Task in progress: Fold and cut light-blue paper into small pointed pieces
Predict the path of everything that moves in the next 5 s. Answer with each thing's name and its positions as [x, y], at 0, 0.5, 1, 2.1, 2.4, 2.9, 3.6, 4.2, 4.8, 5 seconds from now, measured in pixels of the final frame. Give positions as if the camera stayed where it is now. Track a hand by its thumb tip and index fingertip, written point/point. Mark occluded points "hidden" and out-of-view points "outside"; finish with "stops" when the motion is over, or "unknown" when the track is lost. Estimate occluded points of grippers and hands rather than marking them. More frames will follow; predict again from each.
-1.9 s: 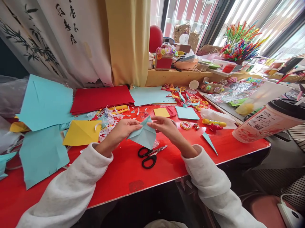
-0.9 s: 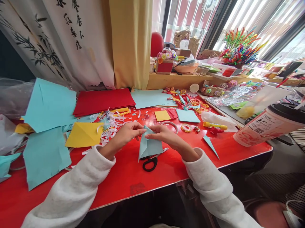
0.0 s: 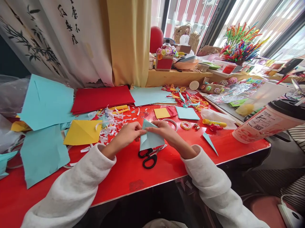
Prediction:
light-blue folded origami paper: [150, 137] [151, 134] [152, 133] [144, 104] [152, 112] [156, 116] [155, 115] [157, 114] [155, 115] [150, 120]
left hand: [148, 131]/[142, 133] [149, 129]/[144, 134] [150, 132]/[144, 138] [136, 116]/[133, 115] [141, 120]/[140, 114] [142, 124]/[147, 118] [146, 123]/[147, 130] [148, 124]/[148, 132] [148, 125]/[150, 130] [145, 123]/[146, 123]
right hand: [147, 128]/[147, 129] [149, 122]/[152, 128] [149, 122]/[153, 127] [157, 117]/[148, 115] [147, 119]/[145, 122] [149, 120]/[146, 122] [150, 119]/[151, 126] [151, 119]/[151, 126] [153, 119]/[154, 126] [148, 125]/[150, 132]

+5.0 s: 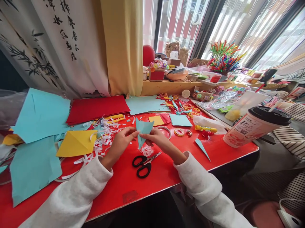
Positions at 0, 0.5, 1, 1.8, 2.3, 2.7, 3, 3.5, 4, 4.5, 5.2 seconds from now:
light-blue folded origami paper: [143, 129] [137, 129] [137, 130] [136, 130] [144, 147] [145, 143] [143, 142] [140, 147] [136, 146] [140, 137] [145, 136]
left hand: [138, 132]/[139, 131] [141, 135]/[141, 138] [141, 136]/[140, 137] [134, 130]/[135, 129] [143, 134]/[144, 137] [143, 135]/[144, 134] [141, 133]/[142, 134] [138, 131]/[138, 135] [132, 128]/[134, 131] [139, 134]/[139, 135] [133, 145]/[145, 138]
right hand: [141, 133]/[144, 140] [139, 138]/[141, 146] [139, 145]/[139, 150] [150, 130]/[146, 131] [148, 131]/[144, 126] [146, 131]/[143, 132] [143, 138]/[149, 143] [140, 142]/[150, 145] [141, 148]/[144, 151] [141, 141]/[139, 141] [146, 134]/[143, 138]

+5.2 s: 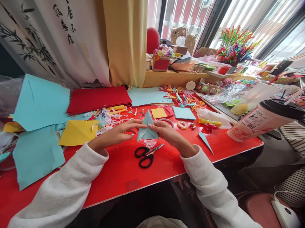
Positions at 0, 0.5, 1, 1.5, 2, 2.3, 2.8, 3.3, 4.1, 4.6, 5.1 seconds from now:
left hand: [136, 136]/[148, 129] [144, 130]/[143, 132] [143, 127]/[141, 130] [142, 127]/[141, 129] [144, 128]/[143, 127] [144, 127]/[142, 126] [142, 126]/[143, 123] [141, 123]/[141, 123] [143, 128]/[144, 127] [143, 126]/[141, 121] [146, 129]/[145, 131]
right hand: [149, 125]/[146, 129] [148, 130]/[145, 128] [146, 130]/[142, 126] [144, 133]/[143, 133] [143, 133]/[142, 129] [146, 124]/[142, 128] [146, 124]/[145, 126] [148, 123]/[144, 126] [146, 128]/[145, 130] [146, 126]/[145, 129] [147, 125]/[150, 128]

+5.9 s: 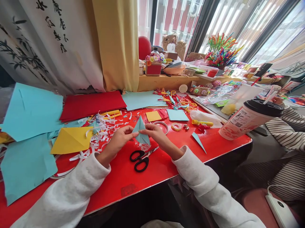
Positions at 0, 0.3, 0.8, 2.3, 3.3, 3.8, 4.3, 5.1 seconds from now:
light-blue folded origami paper: [141, 130] [135, 126] [132, 126] [139, 134] [137, 133] [134, 134] [133, 135] [137, 135]
left hand: [140, 133]/[139, 134] [137, 130]/[137, 128] [133, 127]/[135, 127] [136, 135]/[137, 126] [134, 129]/[131, 119] [134, 127]/[130, 119] [134, 127]/[134, 126] [136, 130]/[140, 125]
right hand: [140, 131]/[141, 133] [141, 129]/[139, 127] [144, 131]/[137, 129] [140, 130]/[139, 128] [139, 127]/[135, 132] [136, 136]/[134, 136] [137, 132]/[134, 133] [139, 130]/[136, 131]

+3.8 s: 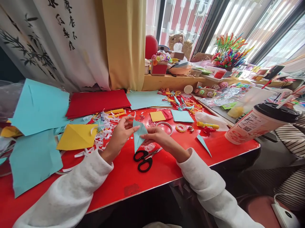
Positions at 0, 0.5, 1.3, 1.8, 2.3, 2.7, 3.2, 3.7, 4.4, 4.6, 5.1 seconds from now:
light-blue folded origami paper: [139, 134] [138, 135] [141, 135] [139, 135] [145, 134] [141, 119] [141, 122] [142, 122] [142, 123] [142, 124] [139, 126]
left hand: [139, 126]/[135, 119] [139, 126]/[139, 126] [141, 130]/[145, 125] [141, 129]/[141, 122] [142, 130]/[140, 130] [138, 127]/[134, 128] [138, 127]/[140, 127] [139, 127]/[141, 131] [141, 128]/[140, 134] [142, 129]/[141, 135] [140, 129]/[140, 132]
right hand: [141, 136]/[138, 136] [142, 131]/[139, 133] [144, 130]/[140, 131] [143, 130]/[140, 134] [145, 131]/[145, 130] [157, 118]/[150, 119] [144, 128]/[142, 129] [145, 126]/[146, 129] [145, 128]/[146, 132] [145, 128]/[147, 133] [143, 128]/[142, 133]

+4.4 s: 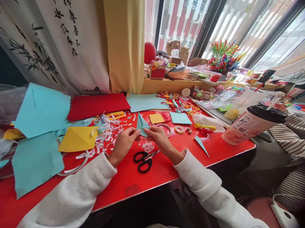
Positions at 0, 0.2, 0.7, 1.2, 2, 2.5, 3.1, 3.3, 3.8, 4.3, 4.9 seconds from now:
light-blue folded origami paper: [142, 125] [142, 125] [139, 128] [136, 127] [136, 127] [137, 128] [136, 128] [138, 130] [139, 135] [139, 136] [144, 137]
left hand: [141, 130]/[140, 135] [142, 131]/[141, 136] [140, 130]/[140, 133] [138, 130]/[138, 134] [137, 129]/[136, 133] [138, 131]/[138, 134] [137, 130]/[138, 134] [140, 131]/[140, 134] [140, 130]/[140, 132] [137, 129]/[134, 132] [144, 132]/[143, 134]
right hand: [145, 129]/[145, 133] [145, 129]/[147, 134] [143, 130]/[141, 134] [140, 134]/[140, 139] [141, 133]/[140, 137] [144, 130]/[145, 133] [139, 135]/[142, 140] [141, 133]/[144, 135] [140, 137]/[141, 139] [139, 138]/[140, 137] [145, 139]/[147, 140]

